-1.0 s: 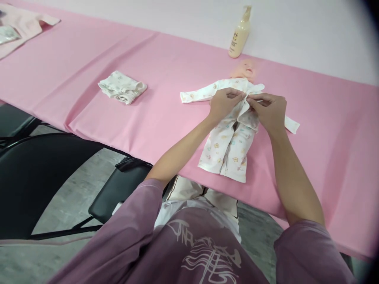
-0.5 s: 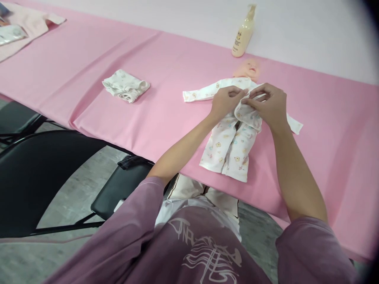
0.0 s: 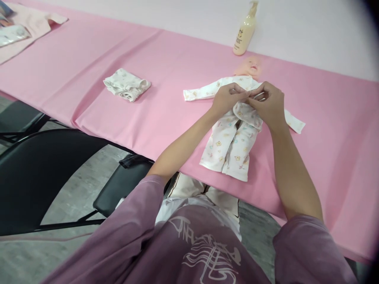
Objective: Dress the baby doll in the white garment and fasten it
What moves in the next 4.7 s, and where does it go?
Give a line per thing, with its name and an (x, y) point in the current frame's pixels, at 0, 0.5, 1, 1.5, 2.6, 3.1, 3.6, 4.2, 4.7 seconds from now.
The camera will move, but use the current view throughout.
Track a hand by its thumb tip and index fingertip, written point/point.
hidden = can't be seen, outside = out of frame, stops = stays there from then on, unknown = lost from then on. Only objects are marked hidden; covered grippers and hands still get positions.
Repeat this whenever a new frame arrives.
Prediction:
left hand: (247, 93)/(242, 95) (249, 90)/(240, 93) (247, 92)/(242, 93) (246, 90)/(239, 89) (245, 93)/(241, 92) (247, 94)/(240, 91) (242, 96)/(240, 92) (241, 104)/(247, 96) (247, 108)/(248, 95)
right hand: (242, 97)/(249, 96) (245, 95)/(249, 91) (243, 97)/(246, 97) (245, 94)/(248, 96) (245, 94)/(249, 94) (243, 97)/(248, 97) (243, 96)/(252, 94) (239, 124)/(243, 118) (258, 110)/(262, 108)

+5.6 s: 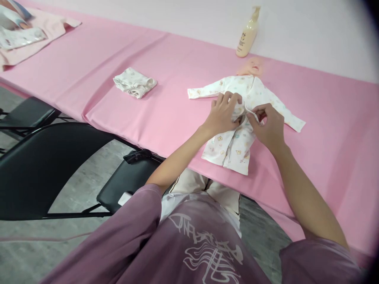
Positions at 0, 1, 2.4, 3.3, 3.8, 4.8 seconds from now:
left hand: (241, 118)/(243, 105) (239, 106)/(245, 103) (251, 89)/(252, 86) (254, 84)/(252, 84) stops
right hand: (247, 115)/(252, 113) (250, 108)/(254, 110) unknown

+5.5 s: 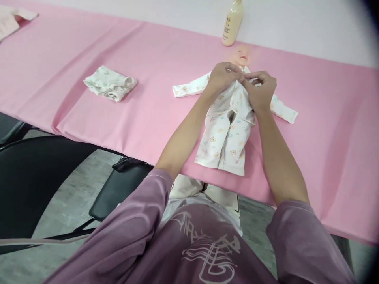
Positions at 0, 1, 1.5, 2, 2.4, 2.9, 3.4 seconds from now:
left hand: (245, 74)/(239, 76) (240, 76)/(240, 72) (238, 69)/(238, 67) (240, 67)/(239, 71) (238, 68)/(240, 70) (238, 74)/(240, 73) (236, 72)/(239, 72)

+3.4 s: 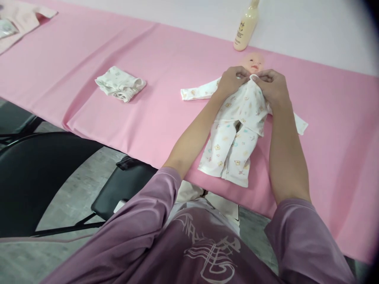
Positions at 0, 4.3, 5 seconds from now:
left hand: (246, 78)/(249, 78) (251, 77)/(247, 78) (212, 78)/(205, 86)
right hand: (246, 78)/(254, 76) (254, 83)/(254, 80) unknown

